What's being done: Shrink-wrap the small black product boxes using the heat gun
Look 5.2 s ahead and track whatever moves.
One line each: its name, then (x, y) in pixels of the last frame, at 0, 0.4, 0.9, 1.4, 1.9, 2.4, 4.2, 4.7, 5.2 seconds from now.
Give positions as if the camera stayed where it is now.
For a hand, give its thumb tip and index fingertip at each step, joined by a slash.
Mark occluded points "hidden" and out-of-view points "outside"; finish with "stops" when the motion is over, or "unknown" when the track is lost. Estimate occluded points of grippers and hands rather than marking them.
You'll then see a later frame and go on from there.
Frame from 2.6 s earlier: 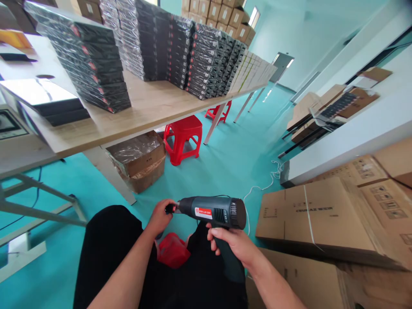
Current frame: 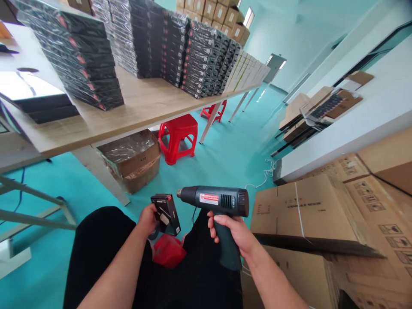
dark teal heat gun: (217, 200) (202, 229) (212, 227) (214, 240) (193, 210) (207, 195) (204, 209) (218, 218) (219, 220)
small black product box: (165, 214) (157, 210) (154, 209) (150, 213) (156, 219) (159, 218) (149, 206) (154, 203) (149, 212)
left hand: (157, 210)/(159, 207) (150, 207)/(153, 202) (145, 206)/(146, 202) (143, 195)/(162, 195) (153, 200)/(165, 201) (154, 200)/(166, 201) (136, 201)/(147, 198) (146, 201)/(151, 195) (148, 199)/(161, 196)
right hand: (216, 218)/(208, 216) (208, 253)/(204, 255) (215, 250)/(207, 248) (225, 261)/(215, 258) (203, 232)/(197, 231) (211, 212)/(206, 211) (205, 228)/(196, 226) (223, 235)/(213, 235) (227, 237)/(217, 238)

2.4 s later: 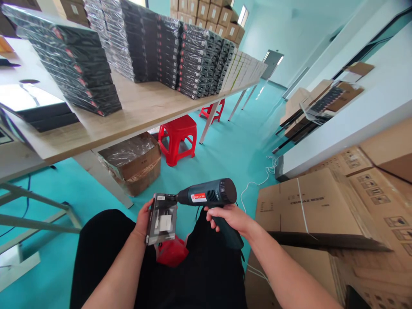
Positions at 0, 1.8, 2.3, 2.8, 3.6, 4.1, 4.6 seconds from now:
dark teal heat gun: (207, 194) (205, 208) (219, 216) (221, 219) (212, 201) (194, 214) (202, 213)
small black product box: (162, 219) (153, 208) (157, 204) (152, 213) (156, 217) (159, 214) (154, 208)
left hand: (156, 201)/(168, 202) (140, 203)/(150, 200) (149, 203)/(154, 196) (150, 200)/(164, 197) (149, 200)/(162, 198) (152, 200)/(163, 200) (141, 200)/(149, 201)
right hand: (212, 211)/(207, 210) (206, 227)/(198, 226) (225, 234)/(215, 233) (229, 235)/(219, 236) (218, 215)/(211, 217) (203, 231)/(197, 231) (208, 230)/(201, 230)

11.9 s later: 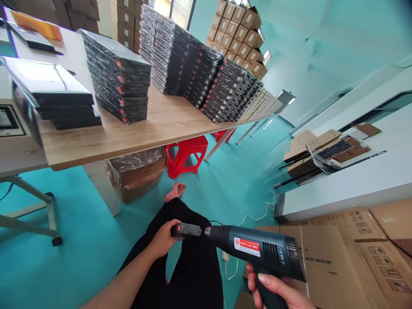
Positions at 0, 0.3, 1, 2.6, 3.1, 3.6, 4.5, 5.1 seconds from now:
dark teal heat gun: hidden (242, 246) (244, 240) hidden (222, 260) (218, 232) (208, 239) (236, 239)
small black product box: (187, 230) (186, 232) (182, 226) hidden (176, 231) (172, 228) (170, 222) (171, 229)

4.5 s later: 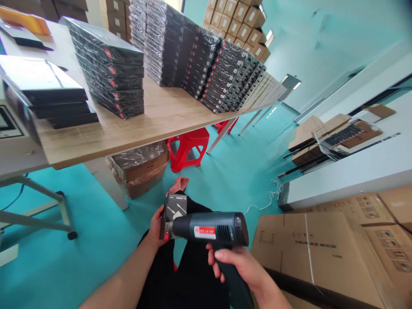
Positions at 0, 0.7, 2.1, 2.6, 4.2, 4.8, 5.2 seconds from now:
dark teal heat gun: (212, 229) (239, 229) (209, 237) (221, 207) (212, 234) (202, 241) (220, 234)
right hand: (217, 247)/(209, 243) (238, 242)/(229, 238) (216, 263)/(210, 261) (221, 224)/(215, 221) (217, 255)/(209, 251) (209, 263)/(203, 263) (223, 254)/(216, 249)

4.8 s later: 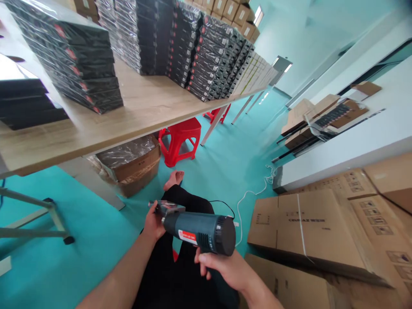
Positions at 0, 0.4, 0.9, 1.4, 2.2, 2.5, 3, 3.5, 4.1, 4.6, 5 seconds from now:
dark teal heat gun: (198, 232) (216, 223) (217, 225) (235, 228) (225, 240) (224, 234) (229, 212) (220, 221) (211, 246) (230, 214) (228, 208)
small black product box: (169, 209) (168, 207) (170, 209) (168, 208) (171, 210) (174, 215) (179, 220) (176, 220) (169, 214) (170, 214) (174, 216)
left hand: (161, 203)/(168, 202) (158, 203)/(170, 201) (158, 203)/(170, 202) (163, 211)/(167, 202) (165, 212)/(169, 208) (170, 212)/(172, 208) (173, 213)/(176, 207) (171, 212)/(174, 207) (164, 206)/(169, 204) (163, 204)/(180, 204) (169, 205)/(184, 207)
right hand: (205, 252)/(200, 253) (220, 242)/(213, 238) (217, 243)/(210, 239) (238, 247)/(227, 243) (229, 264)/(220, 256) (227, 258)/(218, 251) (231, 230)/(222, 227) (227, 244)/(219, 241) (225, 276)/(221, 280) (232, 229)/(223, 227) (230, 221)/(221, 219)

